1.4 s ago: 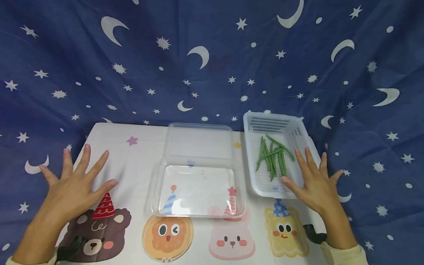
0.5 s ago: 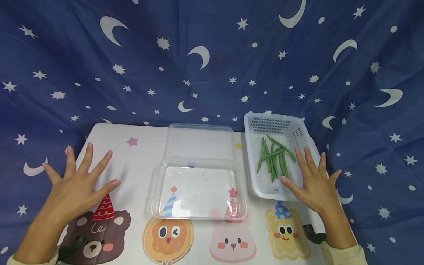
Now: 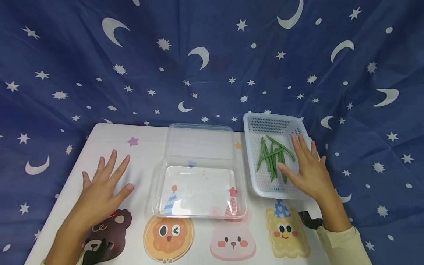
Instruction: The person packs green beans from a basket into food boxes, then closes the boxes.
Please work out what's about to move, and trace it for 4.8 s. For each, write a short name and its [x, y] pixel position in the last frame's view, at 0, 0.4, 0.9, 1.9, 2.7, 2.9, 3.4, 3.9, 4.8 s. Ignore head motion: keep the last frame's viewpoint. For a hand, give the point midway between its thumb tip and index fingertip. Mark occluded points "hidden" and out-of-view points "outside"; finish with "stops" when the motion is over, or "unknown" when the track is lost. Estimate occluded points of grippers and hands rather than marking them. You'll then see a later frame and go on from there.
green bean: [261, 154] [261, 154] [261, 154] [261, 154] [261, 154] [258, 154] [261, 151] [260, 150] [265, 139]
left hand: [131, 170] [142, 168] [150, 170] [157, 167] stops
right hand: [285, 151] [288, 134] [282, 129] [261, 141] [257, 145] [258, 146] [257, 146] [258, 145] [268, 127]

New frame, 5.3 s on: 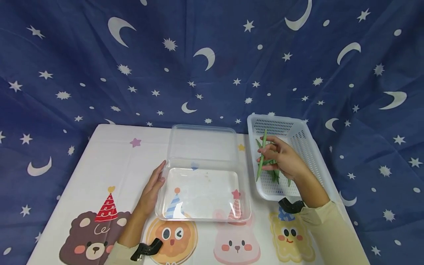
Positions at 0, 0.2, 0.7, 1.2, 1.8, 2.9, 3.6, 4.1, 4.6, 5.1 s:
green bean: [262, 155] [258, 158] [246, 165] [236, 170] [224, 172] [211, 173] [196, 194] stops
right hand: [260, 144] [255, 148] [243, 154] [233, 157] [220, 159] [206, 161] [220, 159] [254, 141] [276, 135] [280, 139]

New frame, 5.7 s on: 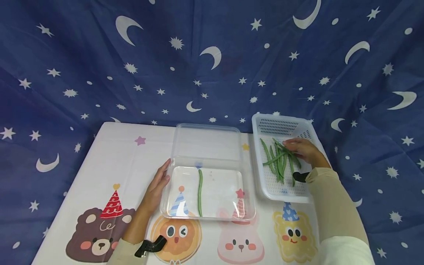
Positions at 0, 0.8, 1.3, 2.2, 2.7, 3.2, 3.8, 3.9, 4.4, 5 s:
green bean: [288, 152] [288, 154] [287, 154] [283, 152] [271, 156] [259, 161] [244, 167] [243, 168] [236, 172] [232, 177]
right hand: [283, 143] [279, 150] [281, 148] [277, 142] [268, 147] [255, 153] [241, 159] [239, 160] [232, 165] [227, 169]

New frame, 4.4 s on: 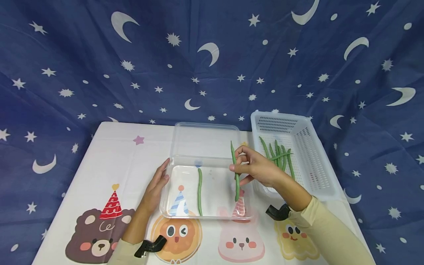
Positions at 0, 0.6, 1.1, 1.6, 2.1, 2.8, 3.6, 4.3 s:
green bean: [236, 171] [231, 175] [229, 177] [226, 177] [205, 192] stops
right hand: [232, 163] [227, 168] [224, 169] [222, 170] [221, 168] [248, 148] [286, 136] [285, 148]

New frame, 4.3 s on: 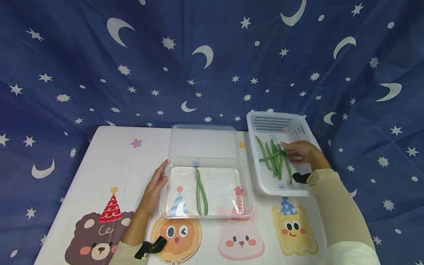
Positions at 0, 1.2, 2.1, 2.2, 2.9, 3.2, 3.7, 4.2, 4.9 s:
green bean: [274, 155] [274, 158] [272, 148] [273, 147] [270, 149] [263, 153] [255, 157] [248, 163] [247, 169]
right hand: [281, 146] [279, 154] [281, 136] [280, 134] [273, 128] [264, 130] [253, 133] [245, 137] [241, 144]

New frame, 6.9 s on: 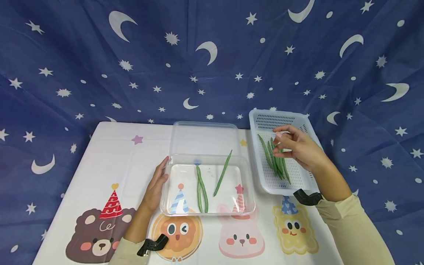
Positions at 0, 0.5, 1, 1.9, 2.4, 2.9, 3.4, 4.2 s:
green bean: [285, 166] [285, 166] [285, 166] [285, 166] [281, 165] [281, 162] [281, 153] [254, 156]
right hand: [273, 134] [286, 131] [286, 137] [280, 145] [276, 152] [277, 150] [277, 138] [249, 137]

